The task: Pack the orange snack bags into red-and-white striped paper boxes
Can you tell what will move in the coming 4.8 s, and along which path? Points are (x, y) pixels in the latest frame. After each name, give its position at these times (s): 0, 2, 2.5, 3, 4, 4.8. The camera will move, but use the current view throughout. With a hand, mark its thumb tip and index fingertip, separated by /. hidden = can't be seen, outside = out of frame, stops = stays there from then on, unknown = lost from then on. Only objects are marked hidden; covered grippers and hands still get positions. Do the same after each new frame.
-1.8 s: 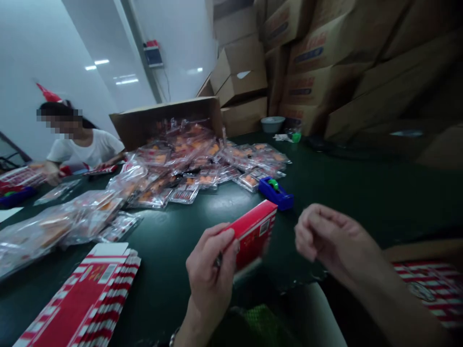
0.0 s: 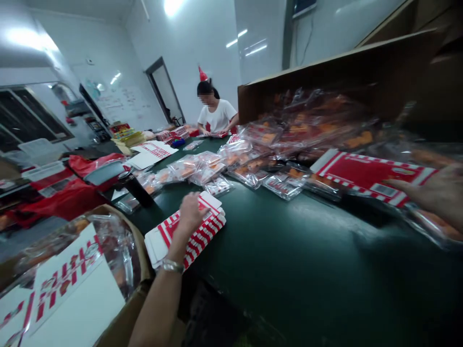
red-and-white striped paper box: (184, 224) hidden outside outside outside outside

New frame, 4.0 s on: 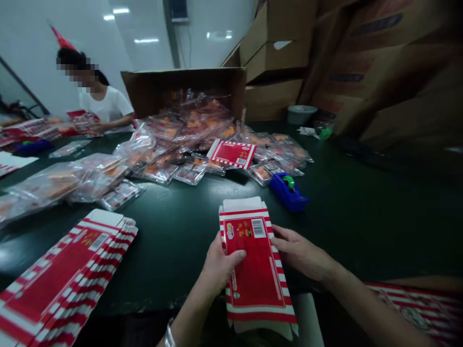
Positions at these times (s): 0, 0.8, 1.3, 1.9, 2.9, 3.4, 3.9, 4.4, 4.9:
red-and-white striped paper box: (253, 265) (258, 296) (263, 320) (267, 330) (273, 330) (283, 344) outside (283, 346) (280, 343)
left hand: (247, 249)/(237, 233) (241, 256)/(226, 229) (237, 249)/(237, 247) (245, 255)/(242, 258) (256, 250)/(252, 254) (250, 264)/(253, 252) (253, 271)/(253, 266) (259, 262)/(251, 263) (248, 262)/(249, 264)
right hand: (267, 238)/(254, 225) (274, 254)/(273, 231) (283, 266)/(273, 250) (278, 261)/(278, 265) (270, 258)/(271, 265) (275, 265)/(277, 278) (273, 270)/(267, 277) (286, 268)/(295, 269) (302, 279)/(291, 271)

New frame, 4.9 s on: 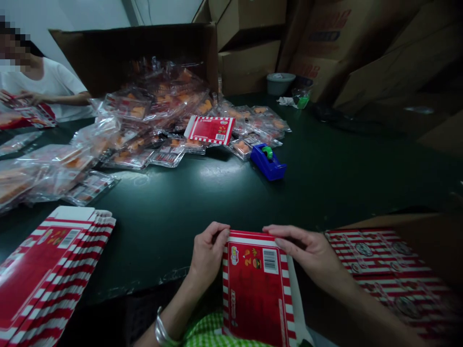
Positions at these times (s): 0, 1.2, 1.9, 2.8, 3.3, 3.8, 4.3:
red-and-white striped paper box: (257, 289) (247, 249) (249, 262) (260, 223) (203, 174) (178, 151) (178, 151)
red-and-white striped paper box: hidden hidden hidden hidden outside (7, 278) (191, 224)
left hand: (228, 230)/(230, 232) (227, 222)/(227, 224) (230, 222)/(227, 225) (244, 257)/(268, 266) (218, 237)/(226, 202) (23, 224)/(12, 232) (171, 197)/(159, 183)
right hand: (275, 235)/(267, 230) (284, 153)/(281, 153) (282, 163)/(279, 165) (262, 207)/(265, 205) unknown

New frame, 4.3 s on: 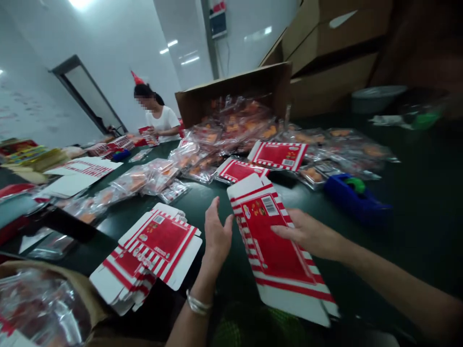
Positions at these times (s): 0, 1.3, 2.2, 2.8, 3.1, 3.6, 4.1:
red-and-white striped paper box: (279, 246) (305, 272) (320, 304) (337, 321) (333, 320) (340, 339) outside
left hand: (239, 212)/(230, 197) (295, 251)/(278, 233) (287, 255)/(273, 232) (288, 245)/(282, 244) (290, 250)/(289, 250) (307, 256)/(303, 262) (297, 268)/(298, 258)
right hand: (263, 227)/(259, 228) (310, 239)/(293, 230) (328, 267)/(324, 242) (343, 260)/(351, 266) (339, 265)/(341, 273) (333, 268)/(334, 276) (358, 291)/(338, 287)

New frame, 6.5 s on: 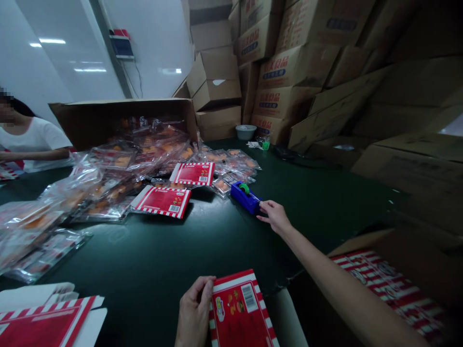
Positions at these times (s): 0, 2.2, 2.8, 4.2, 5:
red-and-white striped paper box: (241, 318) (149, 192) stops
red-and-white striped paper box: (40, 328) outside (33, 345) (204, 298) (216, 317)
left hand: (214, 280)/(217, 285) outside (15, 313)/outside (204, 285)/(177, 256) (207, 300)/(198, 277)

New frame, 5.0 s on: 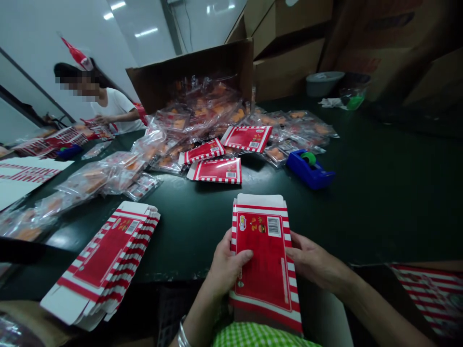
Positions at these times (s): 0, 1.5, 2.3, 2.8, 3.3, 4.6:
red-and-white striped paper box: (264, 262) (273, 288) (279, 299) (280, 300) (283, 299) (283, 283)
left hand: (255, 247)/(246, 229) (246, 229)/(243, 231) (262, 233)/(257, 236) (264, 235)/(263, 238) (255, 232)/(255, 231) (261, 239)/(255, 242)
right hand: (277, 242)/(263, 225) (289, 235)/(289, 238) (283, 234)/(286, 241) (285, 239)/(290, 246) (294, 244)/(289, 250) (321, 175)/(324, 169)

